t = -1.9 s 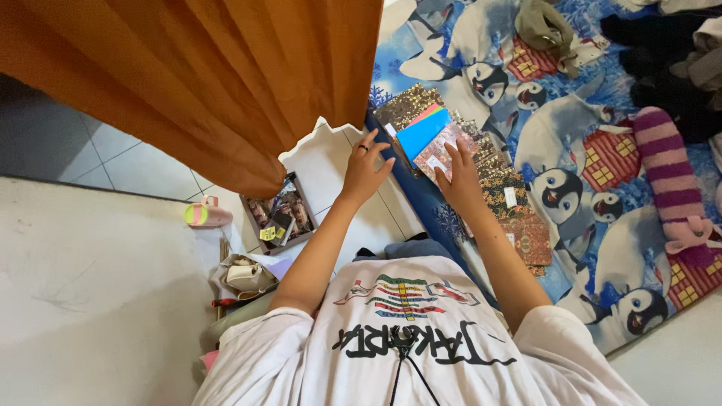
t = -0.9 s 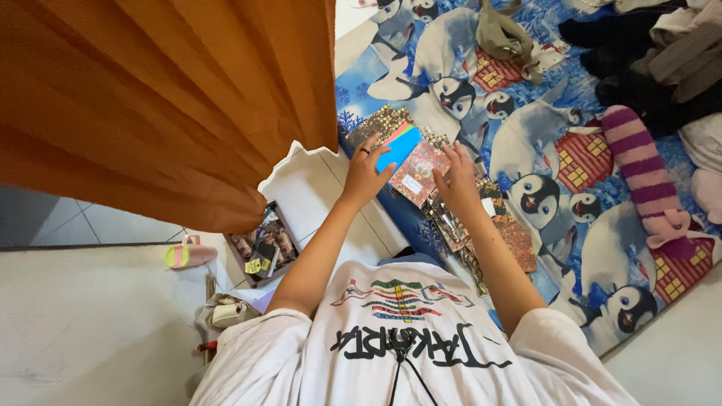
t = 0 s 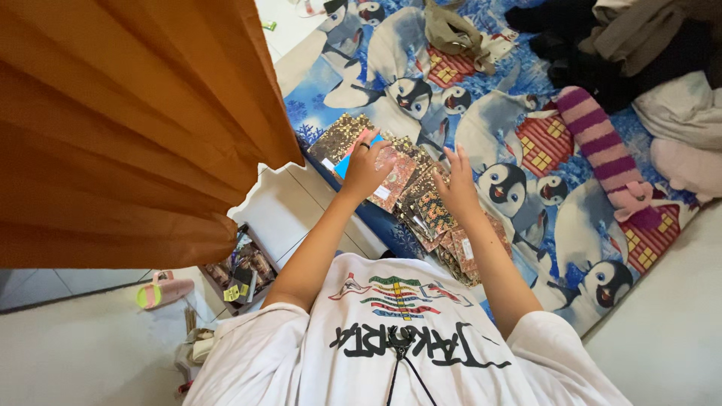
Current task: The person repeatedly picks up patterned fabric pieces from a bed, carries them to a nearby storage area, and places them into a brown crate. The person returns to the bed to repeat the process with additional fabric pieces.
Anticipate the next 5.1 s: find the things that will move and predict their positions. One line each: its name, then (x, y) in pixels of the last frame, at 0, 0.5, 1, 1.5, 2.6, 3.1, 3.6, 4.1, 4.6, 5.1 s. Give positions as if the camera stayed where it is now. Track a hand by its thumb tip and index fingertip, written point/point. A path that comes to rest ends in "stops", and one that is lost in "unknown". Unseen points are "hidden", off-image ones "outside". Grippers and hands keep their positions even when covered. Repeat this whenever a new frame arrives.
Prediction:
left hand: (393, 162)/(388, 145) (405, 160)/(399, 143) (391, 140)/(389, 120) (366, 119)/(365, 100) (323, 93)/(324, 76) (325, 87)/(324, 73) (325, 93)/(324, 78) (327, 110)/(326, 96) (323, 126)/(320, 115) (324, 136)/(321, 126)
right hand: (435, 174)/(448, 149) (445, 174)/(460, 151) (434, 160)/(451, 137) (407, 139)/(425, 116) (363, 116)/(384, 94) (363, 111)/(384, 89) (368, 108)/(384, 84) (366, 115)/(376, 94) (359, 119)/(365, 100) (361, 130)/(364, 114)

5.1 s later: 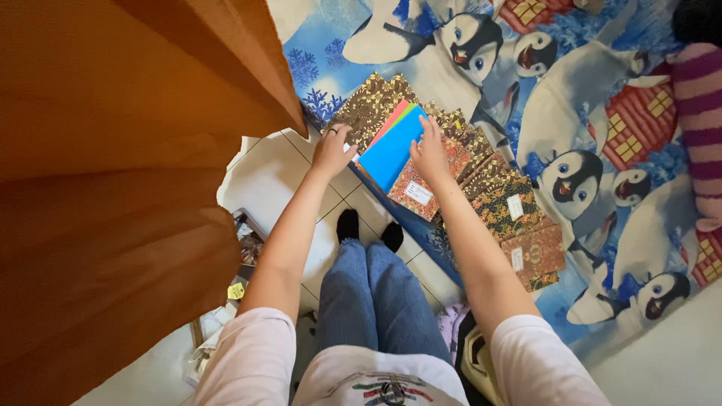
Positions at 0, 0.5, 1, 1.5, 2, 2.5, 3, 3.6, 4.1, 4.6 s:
left hand: (355, 146)/(349, 128) (349, 146)/(341, 125) (347, 138)/(336, 118) (341, 136)/(329, 117) (349, 131)/(343, 116) (353, 135)/(344, 121) (356, 146)/(343, 133) (355, 144)/(347, 132) (358, 142)/(349, 133) (356, 144)/(353, 130)
right hand: (413, 143)/(421, 117) (401, 141)/(408, 120) (393, 132)/(398, 113) (396, 133)/(400, 114) (395, 130)/(399, 111) (396, 132)/(400, 112) (396, 136)/(401, 116) stops

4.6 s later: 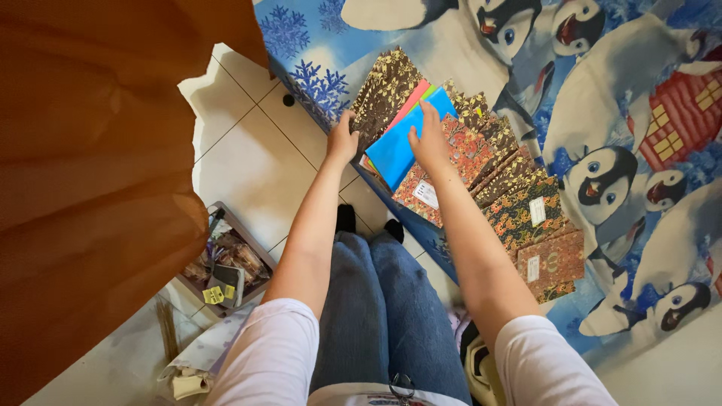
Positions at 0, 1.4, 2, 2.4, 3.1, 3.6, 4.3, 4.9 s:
bunch of brown and gold batik-patterned notebooks: (384, 98) (368, 93) (434, 103) (467, 100) (514, 105) (535, 129) (498, 189) (512, 213)
left hand: (357, 132)/(353, 114) (327, 133)/(320, 112) (379, 145)/(369, 119) (398, 145)/(384, 115) (404, 151)/(390, 111) (402, 166)/(387, 125) (378, 204)/(369, 143) (380, 253)/(358, 185)
right hand: (414, 128)/(422, 100) (443, 136)/(469, 105) (470, 139)/(465, 146) (520, 135)/(480, 149) (554, 148)/(523, 142) (583, 180)/(560, 159) (578, 240)/(552, 214) (582, 273)/(548, 275)

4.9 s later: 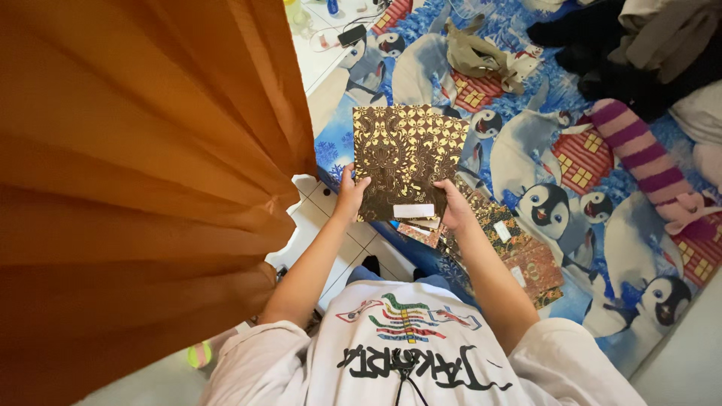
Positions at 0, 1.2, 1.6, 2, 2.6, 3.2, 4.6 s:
bunch of brown and gold batik-patterned notebooks: (404, 162) (403, 194) (406, 213) (391, 238) (356, 272) (332, 326) outside
left hand: (369, 178)/(361, 162) (373, 224)/(357, 211) (382, 249)/(363, 237) (374, 276)/(352, 268) (345, 317)/(321, 312) (326, 375)/(301, 372) outside
right hand: (437, 181)/(428, 185) (445, 206)/(437, 200) (446, 218)/(440, 211) (431, 238)/(425, 235) (394, 258)/(388, 254) (370, 308)/(365, 302) (354, 400)/(345, 388)

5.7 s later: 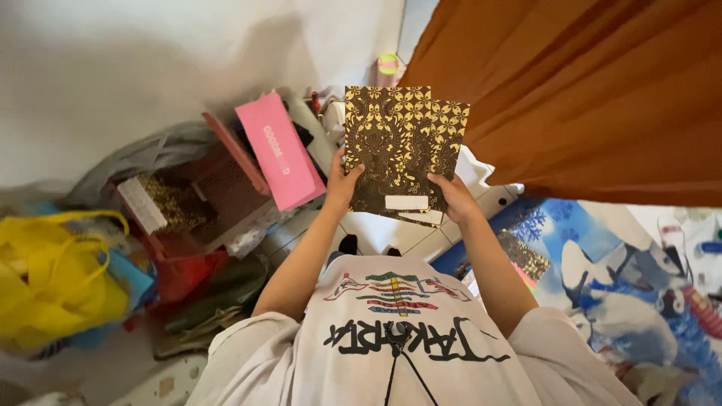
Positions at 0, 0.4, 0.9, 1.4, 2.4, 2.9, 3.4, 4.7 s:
bunch of brown and gold batik-patterned notebooks: (399, 150) (383, 154) (354, 165) (330, 178) (275, 195) (247, 203) (224, 214) (184, 248)
left hand: (363, 167)/(350, 147) (351, 178)/(338, 163) (328, 196)/(310, 183) (309, 213)/(288, 201) (255, 231)/(235, 220) (230, 240)/(210, 228) (185, 247)/(188, 233) (128, 267)/(141, 250)
right hand: (431, 175)/(427, 168) (420, 172)/(415, 165) (394, 174)/(389, 164) (371, 181)/(364, 171) (309, 197)/(304, 193) (276, 205)/(273, 203) (252, 211)/(249, 211) (211, 218)/(210, 219)

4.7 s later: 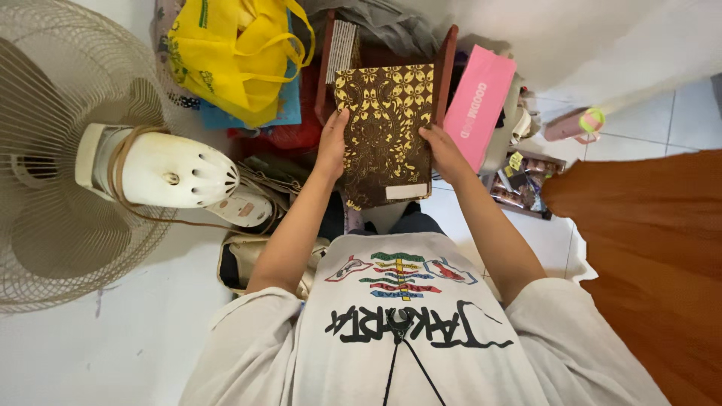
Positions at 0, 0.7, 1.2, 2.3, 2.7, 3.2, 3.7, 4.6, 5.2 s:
bunch of brown and gold batik-patterned notebooks: (384, 133) (384, 113) (391, 98) (406, 80) (406, 77) (399, 69) (387, 67) (372, 52) (367, 49)
left hand: (344, 110)/(355, 103) (354, 106)/(360, 102) (365, 106)/(362, 106) (387, 106)/(385, 99) (389, 105)/(386, 96) (382, 100)/(378, 86) (380, 92)/(373, 78) (365, 93)/(357, 81) (363, 83)/(358, 71)
right hand: (423, 130)/(414, 127) (421, 90)/(417, 88) (422, 75)/(417, 73) (431, 51)/(424, 49) (441, 32)/(425, 38) (408, 31)/(410, 34) (402, 28)/(398, 31) (361, 51)/(379, 33) (361, 61)/(371, 39)

